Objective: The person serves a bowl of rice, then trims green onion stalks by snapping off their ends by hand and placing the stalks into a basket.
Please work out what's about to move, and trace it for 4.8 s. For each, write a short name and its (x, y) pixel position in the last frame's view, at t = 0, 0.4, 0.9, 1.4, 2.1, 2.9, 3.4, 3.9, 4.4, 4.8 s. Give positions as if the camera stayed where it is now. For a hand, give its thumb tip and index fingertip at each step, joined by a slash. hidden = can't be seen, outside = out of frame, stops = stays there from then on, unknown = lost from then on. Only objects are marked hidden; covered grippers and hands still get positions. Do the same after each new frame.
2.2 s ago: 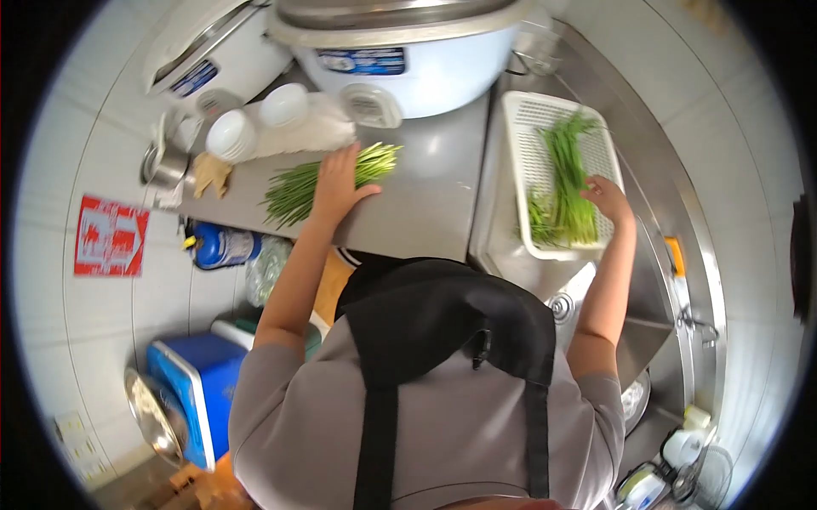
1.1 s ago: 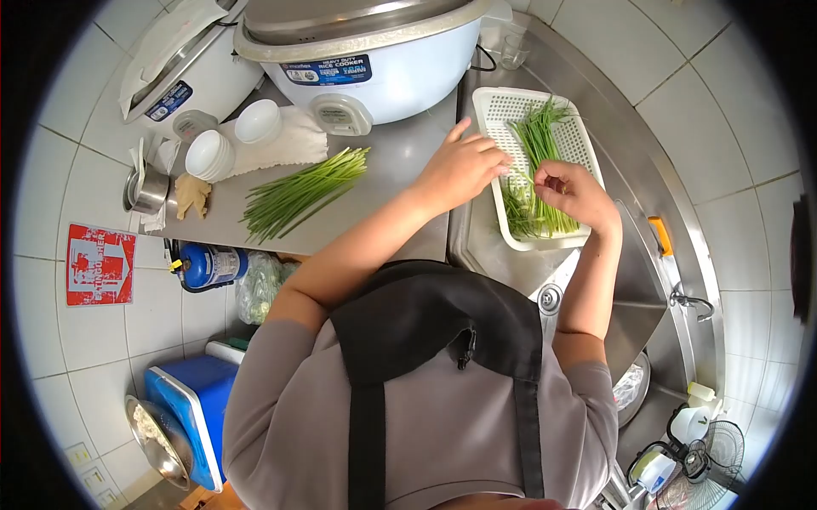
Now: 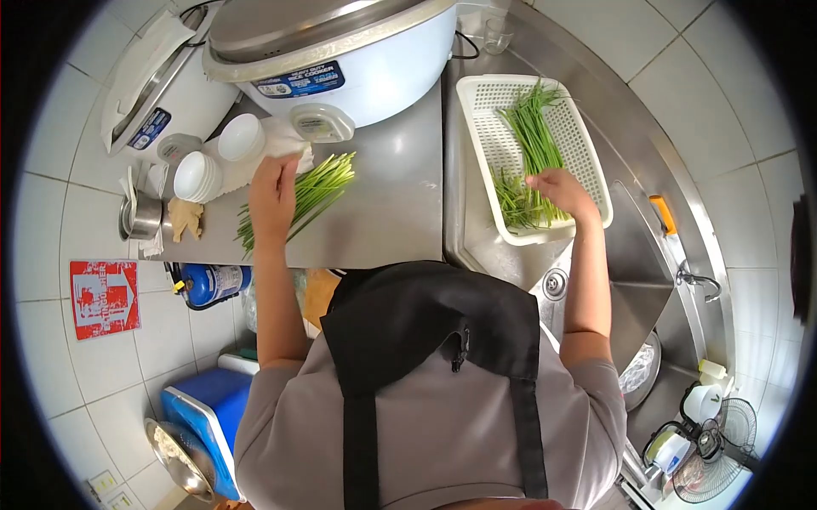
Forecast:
green onion stalk: hidden hidden (559, 154) (607, 131) (571, 126) (411, 100) hidden hidden hidden hidden
green onion stalk: hidden hidden hidden hidden hidden hidden hidden hidden (527, 140) (515, 84)
left hand: (291, 160)/(298, 152) (283, 180)/(282, 159) (327, 151)/(330, 132) (585, 146)/(591, 112) (566, 129)/(558, 130) (387, 18)/(440, 23) (318, 180)/(302, 159) (339, 199)/(312, 168) (483, 172)/(492, 132) (524, 90)/(532, 98)
right hand: (530, 180)/(536, 185) (528, 183)/(535, 179) (563, 155)/(567, 157) (627, 136)/(625, 127) (578, 121)/(580, 119) (557, 128)/(545, 135) (542, 147)/(546, 152) (547, 186)/(555, 187) (556, 155)/(552, 142) (561, 123)/(545, 115)

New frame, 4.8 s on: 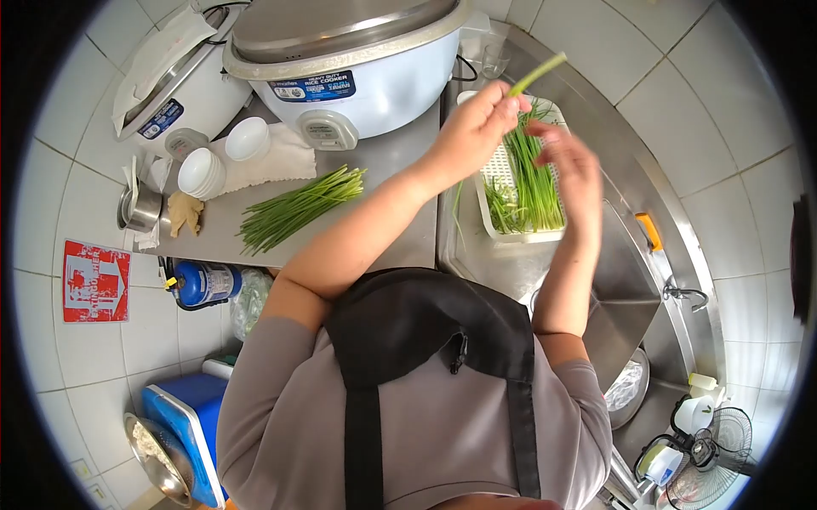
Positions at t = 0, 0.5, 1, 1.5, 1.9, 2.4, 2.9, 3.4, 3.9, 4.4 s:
green onion stalk: (508, 97) (421, 114) (447, 110) (495, 136) (481, 157) (487, 151) (525, 175) (509, 180) (494, 190) (491, 192)
left hand: (515, 101)/(523, 109) (370, 32)/(401, 36) (441, 83)/(469, 82) (488, 140)/(499, 148) (476, 146)/(482, 155) (496, 161)/(495, 160) (523, 180)/(515, 179) (512, 182)/(508, 186) (497, 191)/(495, 193) (494, 194)/(490, 198)
right hand: (547, 131)/(533, 126) (464, 176)/(453, 181) (525, 165)/(522, 166) (496, 140)/(496, 137) (514, 161)/(519, 161) (511, 158)/(518, 151) (539, 153)/(524, 150) (534, 169)/(527, 174) (534, 179)/(537, 161) (560, 154)/(556, 154)

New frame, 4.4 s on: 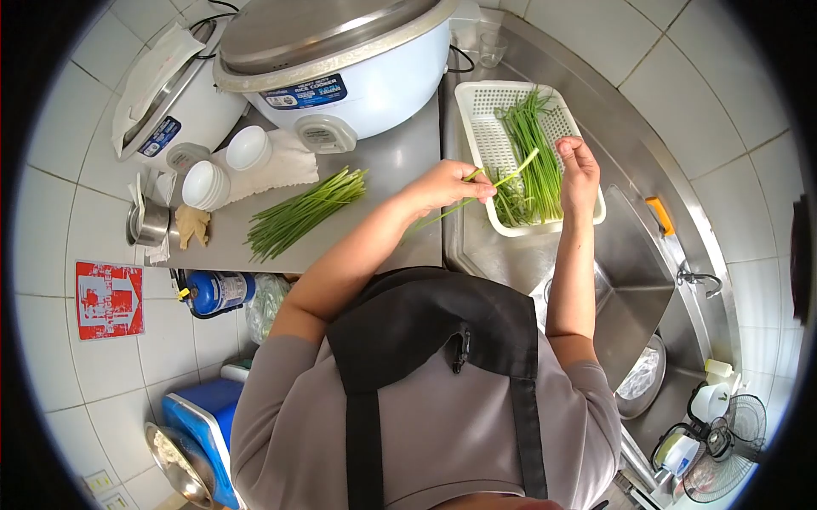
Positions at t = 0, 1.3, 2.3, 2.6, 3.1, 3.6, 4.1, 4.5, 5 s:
green onion stalk: (492, 186) (474, 183) hidden hidden hidden hidden hidden hidden hidden
green onion stalk: hidden hidden hidden hidden hidden (572, 126) (505, 94) (495, 92) (410, 68)
left hand: (495, 189)/(492, 192) (472, 182)/(478, 190) (344, 187)/(327, 169) (358, 204)/(325, 160) (397, 180)/(383, 137) (569, 137)/(566, 127) (518, 55)/(536, 78) (480, 32)/(506, 53) (399, 31)/(428, 52)
right hand: (562, 142)/(557, 143) (521, 157)/(517, 150) (544, 161)/(546, 159) (537, 184)/(546, 188) (549, 159)/(551, 160) (579, 129)/(581, 117) (519, 124)/(518, 123) (531, 138)/(524, 139) (539, 136)/(528, 138)

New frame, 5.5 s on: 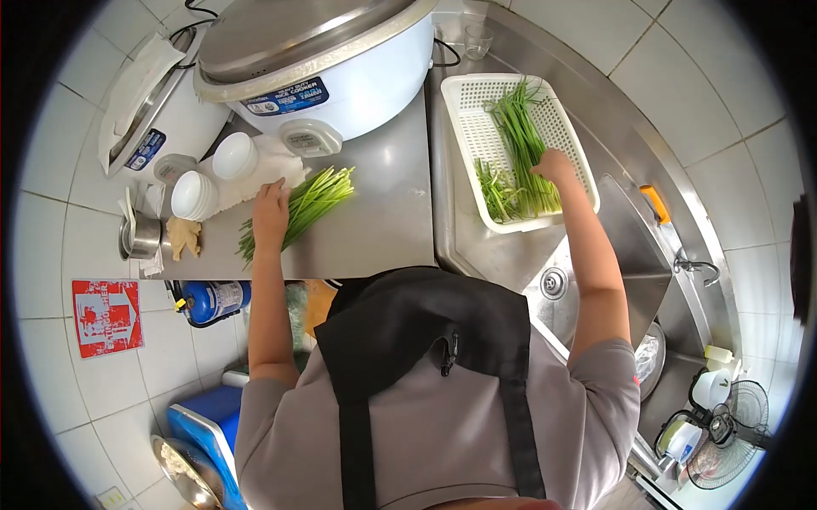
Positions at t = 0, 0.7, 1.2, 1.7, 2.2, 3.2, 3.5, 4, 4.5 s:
green onion stalk: hidden (524, 141) (522, 143) (471, 98) (282, 153) hidden hidden hidden hidden
left hand: (288, 187)/(283, 178) (465, 144)/(474, 127) (498, 153)/(483, 148) (477, 72)/(500, 99) (285, 154)/(295, 149) (342, 202)/(310, 177) (330, 196)/(285, 164) (370, 179)/(342, 141) (469, 164)/(473, 143)
right hand: (535, 167)/(544, 167) (549, 125)/(546, 128) (554, 146)/(553, 148) (466, 159)/(455, 165) (497, 183)/(496, 177) (532, 161)/(539, 161) (531, 160)/(540, 151) (538, 183)/(545, 182) (608, 141)/(612, 138)

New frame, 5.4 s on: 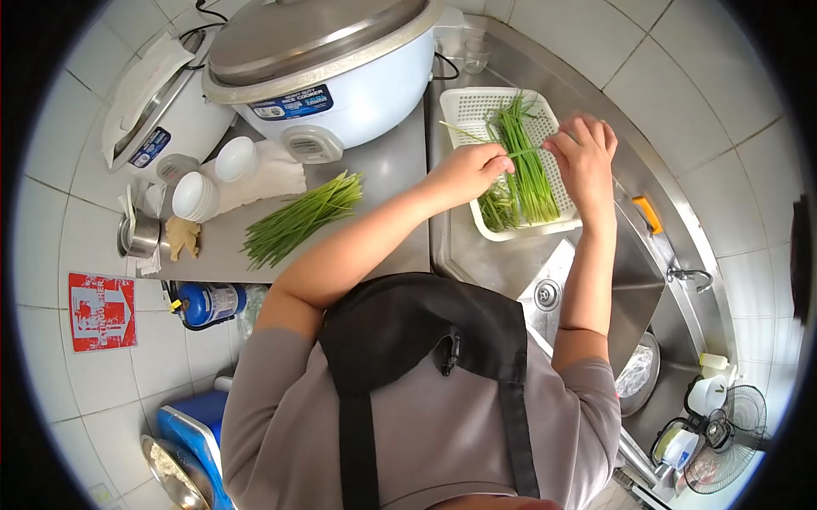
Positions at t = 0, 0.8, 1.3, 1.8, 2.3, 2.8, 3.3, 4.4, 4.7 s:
green onion stalk: (521, 153) (435, 148) (286, 162) (305, 225) (311, 234) hidden hidden hidden hidden
green onion stalk: (475, 138) (475, 138) (475, 138) (475, 138) (475, 138) (475, 138) (469, 130) (435, 151) (439, 157)
left hand: (507, 159)/(509, 167) (451, 110)/(465, 130) (228, 161)/(236, 151) (259, 246)/(258, 235) (330, 234)/(293, 183) (326, 233)/(310, 193) (342, 198)/(312, 159) (413, 156)/(410, 156) (425, 159)/(424, 161)
right hand: (552, 139)/(558, 135) (526, 141)/(521, 137) (368, 153)/(346, 159) (359, 195)/(360, 198) (346, 206)/(352, 201) (372, 205)/(375, 201) (467, 127)/(469, 121) (460, 149)/(464, 151) (476, 141)/(473, 148)

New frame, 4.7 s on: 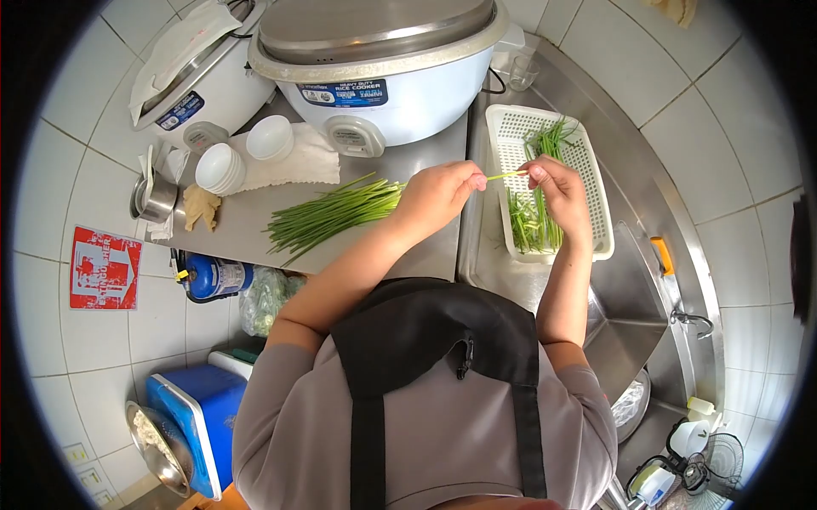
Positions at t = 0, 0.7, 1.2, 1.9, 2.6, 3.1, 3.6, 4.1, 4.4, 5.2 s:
green onion stalk: (493, 177) (470, 128) (362, 113) hidden hidden hidden hidden hidden hidden hidden
green onion stalk: hidden hidden hidden hidden hidden (565, 188) (565, 178) (542, 181) (540, 171) (537, 151)
left hand: (479, 177)/(477, 178) (468, 126)/(474, 144) (342, 96)/(370, 110) (363, 223)/(340, 180) (405, 197)/(393, 156) (459, 196)/(463, 176) (537, 209)/(551, 193) (539, 183)/(547, 176) (537, 142)/(542, 142) (543, 113)/(546, 113)
right hand: (529, 167)/(524, 173) (551, 142)/(534, 141) (498, 165)/(489, 174) (577, 185)/(578, 184) (539, 207)/(549, 205) (563, 178)/(569, 177) (572, 159)/(568, 162) (551, 178)/(545, 168) (538, 184)/(540, 181) (542, 163)/(537, 159)

